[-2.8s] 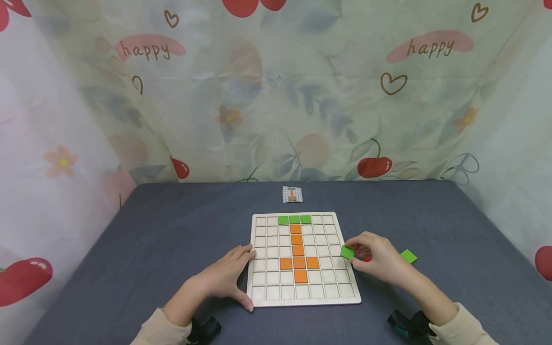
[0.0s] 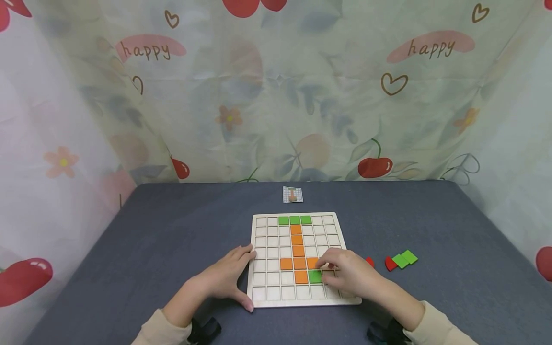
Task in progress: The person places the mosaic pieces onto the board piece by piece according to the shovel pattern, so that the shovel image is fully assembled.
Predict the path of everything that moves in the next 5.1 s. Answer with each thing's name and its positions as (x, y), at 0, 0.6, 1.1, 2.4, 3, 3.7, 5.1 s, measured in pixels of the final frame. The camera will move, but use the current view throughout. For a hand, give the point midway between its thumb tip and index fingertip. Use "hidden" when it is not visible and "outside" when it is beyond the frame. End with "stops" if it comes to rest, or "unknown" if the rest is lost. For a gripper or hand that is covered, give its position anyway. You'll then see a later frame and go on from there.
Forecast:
green square tile: (400, 261) (400, 261) (400, 260) (399, 259) (398, 255) (368, 251) (309, 270)
right hand: (318, 269) (368, 246) (391, 260) (390, 260) (389, 256) (361, 251) (309, 268)

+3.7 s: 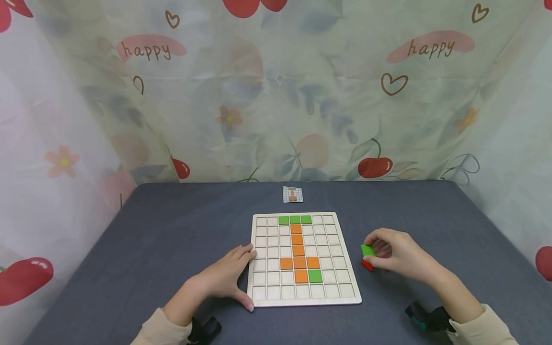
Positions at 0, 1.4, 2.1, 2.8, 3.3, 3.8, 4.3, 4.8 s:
green square tile: (368, 251) (309, 270) (293, 274) (287, 276) stops
right hand: (361, 251) (309, 267) (292, 272) (287, 273) (291, 269) (335, 249) (381, 250) (398, 254)

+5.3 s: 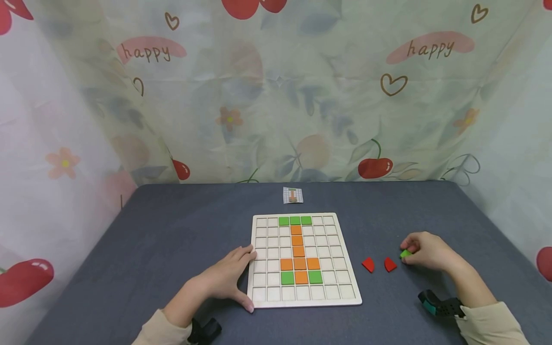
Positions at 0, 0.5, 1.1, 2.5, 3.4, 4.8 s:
green square tile: (405, 254) (394, 249) (363, 256) (318, 278) (305, 292) (303, 293)
right hand: (398, 252) (385, 248) (354, 253) (316, 277) (306, 287) (348, 257)

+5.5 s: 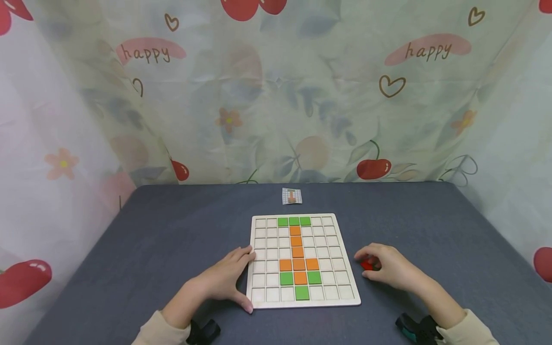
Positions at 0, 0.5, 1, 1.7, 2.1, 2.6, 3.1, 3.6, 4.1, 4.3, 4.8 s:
red quarter-circle tile: (367, 265) (366, 265) (367, 264) (363, 262) (354, 264) (341, 272) (328, 281) (318, 289) stops
right hand: (354, 264) (357, 263) (356, 263) (354, 260) (347, 262) (334, 271) (322, 282) (310, 288) stops

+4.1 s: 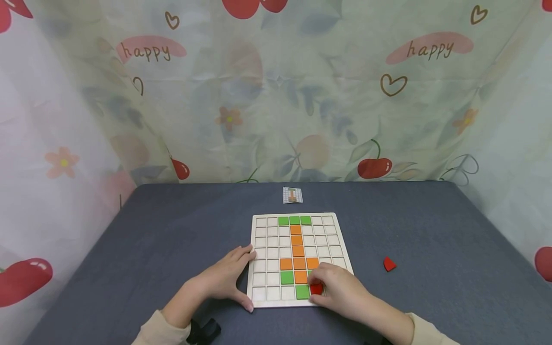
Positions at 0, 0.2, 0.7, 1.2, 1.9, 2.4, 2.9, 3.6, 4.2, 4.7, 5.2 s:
red quarter-circle tile: (389, 264) (389, 264) (389, 264) (389, 263) (388, 262) (388, 261) (384, 255) (355, 258) (329, 271) (317, 280) (309, 284)
right hand: (308, 288) (308, 288) (310, 287) (352, 251) (380, 258) (380, 261) (374, 254) (347, 256) (324, 270) (312, 279) (306, 283)

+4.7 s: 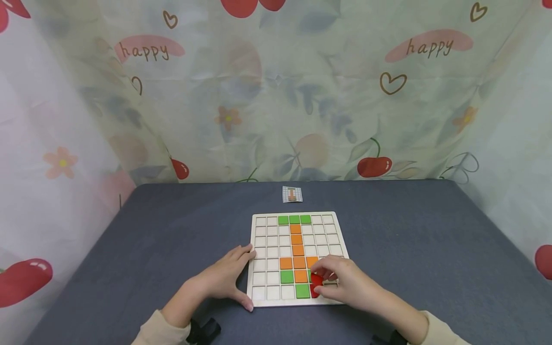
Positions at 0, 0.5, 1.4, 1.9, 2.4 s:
red quarter-circle tile: (317, 279) (309, 283) (293, 291) stops
right hand: (312, 278) (305, 283) (290, 291) stops

